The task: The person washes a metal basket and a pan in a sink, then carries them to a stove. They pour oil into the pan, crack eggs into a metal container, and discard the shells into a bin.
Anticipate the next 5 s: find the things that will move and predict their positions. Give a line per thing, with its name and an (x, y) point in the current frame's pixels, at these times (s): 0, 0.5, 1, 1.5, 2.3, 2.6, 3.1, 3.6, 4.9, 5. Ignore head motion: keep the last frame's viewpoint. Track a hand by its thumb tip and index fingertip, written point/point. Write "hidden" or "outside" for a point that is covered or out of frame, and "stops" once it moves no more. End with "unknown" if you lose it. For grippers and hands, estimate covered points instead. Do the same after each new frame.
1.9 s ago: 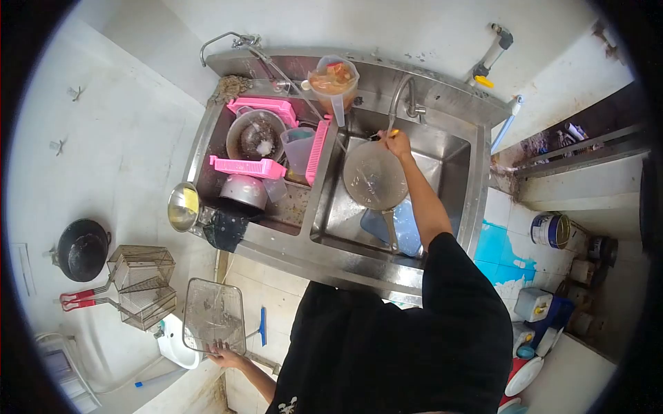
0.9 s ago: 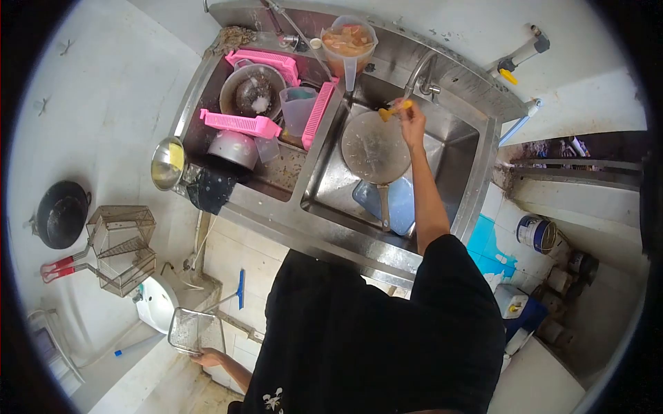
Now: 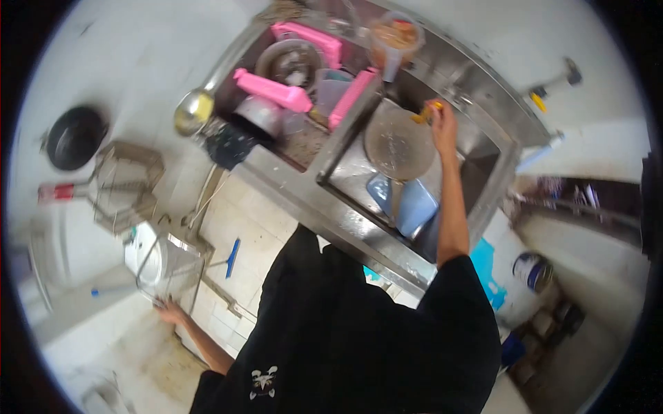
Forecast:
rectangular wire mesh basket: (172, 271) (158, 243) (169, 243) (183, 188) (175, 259) (177, 264) (185, 257) (189, 291) (209, 299) (209, 298)
yellow spatula: (427, 112) (405, 134) (147, 227) (136, 218) (157, 285) (162, 291) (174, 289) (183, 322) (202, 328) (202, 326)
blue plastic tray: (403, 203) (403, 203) (403, 203) (403, 203) (401, 202) (424, 202) (452, 167) (405, 154) (411, 138) (414, 138)
left hand: (163, 295)/(155, 297) (141, 256)/(127, 251) (151, 229)/(142, 216) (166, 212)/(159, 203) (147, 272)/(145, 269) (151, 279)/(149, 276) (161, 279)/(163, 276) (169, 312)/(171, 310) (189, 321)/(190, 317) (190, 319)/(190, 316)
right hand: (436, 106)/(435, 103) (400, 131)/(401, 124) (130, 217)/(136, 217) (129, 235)/(129, 232) (414, 217)/(414, 226) (440, 217)/(436, 223) (482, 165)/(482, 165) (423, 125)/(422, 126) (430, 106)/(429, 107) (426, 108)/(425, 108)

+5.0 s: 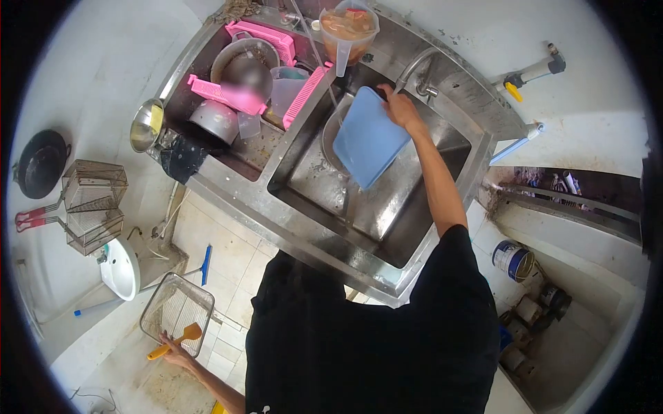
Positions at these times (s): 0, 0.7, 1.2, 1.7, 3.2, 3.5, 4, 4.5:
rectangular wire mesh basket: (177, 314) (179, 316) (179, 316) (183, 321) (145, 328) (144, 320) (139, 295) (156, 314)
yellow spatula: (174, 343) (179, 344) (179, 346) (183, 350) (126, 323) (124, 313) (119, 298) (135, 324)
blue plastic tray: (371, 137) (360, 146) (360, 160) (354, 142) (154, 278) (144, 266) (146, 255) (147, 279)
beige pan with scorched bottom: (336, 140) (336, 140) (336, 140) (336, 140) (336, 140) (336, 140) (336, 140) (361, 139)
left hand: (161, 336)/(162, 333) (165, 338)/(166, 336) (164, 341)/(166, 338) (167, 345)/(170, 342) (131, 320)/(127, 308) (133, 314)/(125, 307) (126, 294)/(119, 291) (130, 311)/(124, 309)
right hand: (384, 103)/(383, 103) (370, 130)/(370, 120) (364, 121)/(359, 116) (372, 98)/(367, 96) (133, 313)/(129, 305) (131, 309)/(128, 300) (184, 236)/(180, 226) (348, 202)/(352, 201)

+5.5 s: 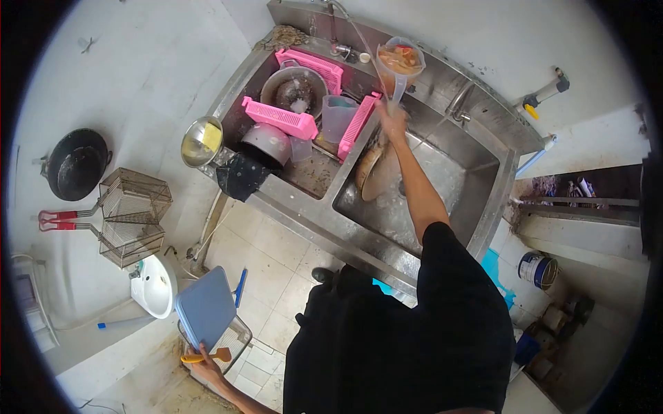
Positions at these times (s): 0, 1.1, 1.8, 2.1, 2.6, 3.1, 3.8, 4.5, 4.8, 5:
rectangular wire mesh basket: (225, 344) (228, 338) (242, 346) (239, 338) (235, 337) (234, 335) (227, 335) (221, 340) (228, 336) (227, 334)
yellow spatula: (206, 357) (207, 355) (225, 363) (220, 356) (214, 356) (214, 353) (207, 352) (200, 359) (205, 352) (204, 350)
blue plastic tray: (206, 308) (206, 308) (221, 321) (215, 311) (211, 309) (211, 307) (202, 304) (198, 309) (207, 304) (206, 301)
beige pan with scorched bottom: (377, 171) (423, 179) (416, 172) (411, 164) (408, 155) (411, 171) (413, 163) (416, 132) (430, 136) (436, 142)
left hand: (199, 346)/(197, 349) (200, 345)/(196, 346) (216, 352)/(214, 354) (211, 346)/(208, 346) (206, 344)/(203, 344) (206, 342)/(203, 342) (198, 341)/(196, 341) (190, 347)/(187, 349) (196, 339)/(192, 341) (197, 337)/(193, 339)
right hand: (377, 104)/(382, 114) (424, 131)/(428, 124) (444, 163)/(457, 154) (442, 155)/(450, 147) (448, 160)/(458, 163) (453, 207)/(452, 217) (415, 232)/(418, 237) (431, 203)/(434, 199) (442, 206)/(449, 205) (451, 214)/(459, 212)

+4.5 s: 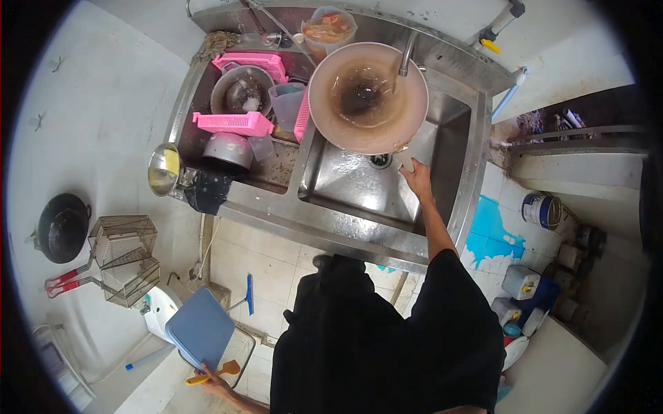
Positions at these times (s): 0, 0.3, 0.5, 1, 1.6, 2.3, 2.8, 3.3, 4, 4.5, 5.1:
rectangular wire mesh basket: (228, 352) (234, 347) (233, 345) (238, 339) (227, 350) (230, 343) (234, 342) (241, 354) outside outside outside
yellow spatula: (213, 375) (216, 367) (215, 365) (221, 362) (213, 372) (216, 363) (216, 363) (235, 374) outside outside outside
blue plastic tray: (200, 328) (207, 321) (206, 318) (211, 314) (200, 325) (205, 317) (206, 315) (217, 336) outside outside outside
beige pan with scorched bottom: (368, 98) (383, 98) (390, 103) (367, 146) (338, 123) (384, 129) (371, 151) (325, 152) (203, 361) (233, 406) outside
left hand: (201, 365)/(200, 368) (205, 357)/(204, 359) (205, 355)/(204, 357) (210, 351)/(211, 355) (201, 362)/(199, 364) (205, 354)/(204, 355) (206, 353)/(206, 353) (226, 368)/(224, 368) outside outside outside
right hand: (402, 168)/(405, 163) (414, 169)/(422, 166) (425, 176)/(433, 171) (425, 203)/(426, 204) (395, 190)/(396, 188) (430, 188)/(436, 182) (418, 226)/(424, 224) (406, 260)/(410, 253) (245, 357)/(265, 369) (237, 399)/(238, 401) outside

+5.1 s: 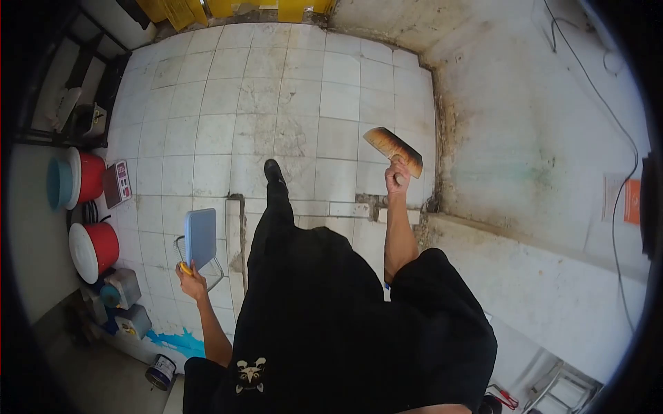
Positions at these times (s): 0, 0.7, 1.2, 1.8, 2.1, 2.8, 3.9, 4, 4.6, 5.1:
rectangular wire mesh basket: (201, 265) (206, 11) outside outside hidden outside outside stops
yellow spatula: (187, 269) (200, 11) outside outside hidden outside outside stops
blue plastic tray: (201, 238) outside outside outside hidden outside outside stops
beige pan with scorched bottom: (394, 151) (340, 35) (324, 10) outside hidden hidden outside outside outside outside
left hand: (192, 262)/(182, 264) (206, 8)/(200, 8) outside unknown
right hand: (403, 160)/(405, 166) (346, 30)/(349, 34) (333, 5)/(335, 7) outside outside outside outside outside outside outside

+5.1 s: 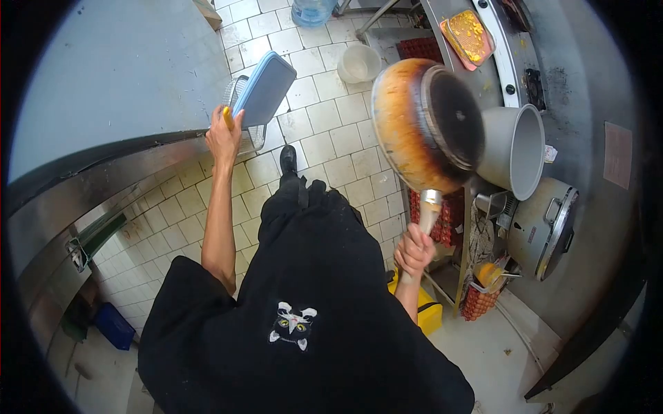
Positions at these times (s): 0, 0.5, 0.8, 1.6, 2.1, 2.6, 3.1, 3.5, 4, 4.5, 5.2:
rectangular wire mesh basket: (247, 122) (242, 116) (254, 113) (330, 37) outside outside outside outside outside outside outside
yellow spatula: (228, 117) (228, 123) (233, 112) (309, 33) outside outside outside outside outside outside outside
blue plastic tray: (264, 90) (265, 95) (275, 89) (345, 10) outside outside outside outside outside outside outside
beige pan with scorched bottom: (428, 126) (377, 134) (508, 76) (564, 89) (548, 89) stops
pink tray with mesh rack and egg scraps: (467, 38) (467, 38) (467, 38) (467, 38) (467, 38) (467, 38) (471, 36) (455, 39) (457, 76) (490, 53) (490, 53)
left hand: (242, 112)/(229, 112) (237, 116)/(227, 114) (246, 107)/(235, 104) (320, 20)/(303, 20) outside outside outside outside outside outside outside
right hand: (424, 232)/(421, 243) (386, 187)/(390, 196) (492, 159)/(485, 167) (560, 119)/(559, 124) (545, 129)/(546, 131) (559, 82)/(561, 78) (487, 54)/(486, 57) (470, 68)/(468, 71) (472, 112)/(473, 113) outside outside

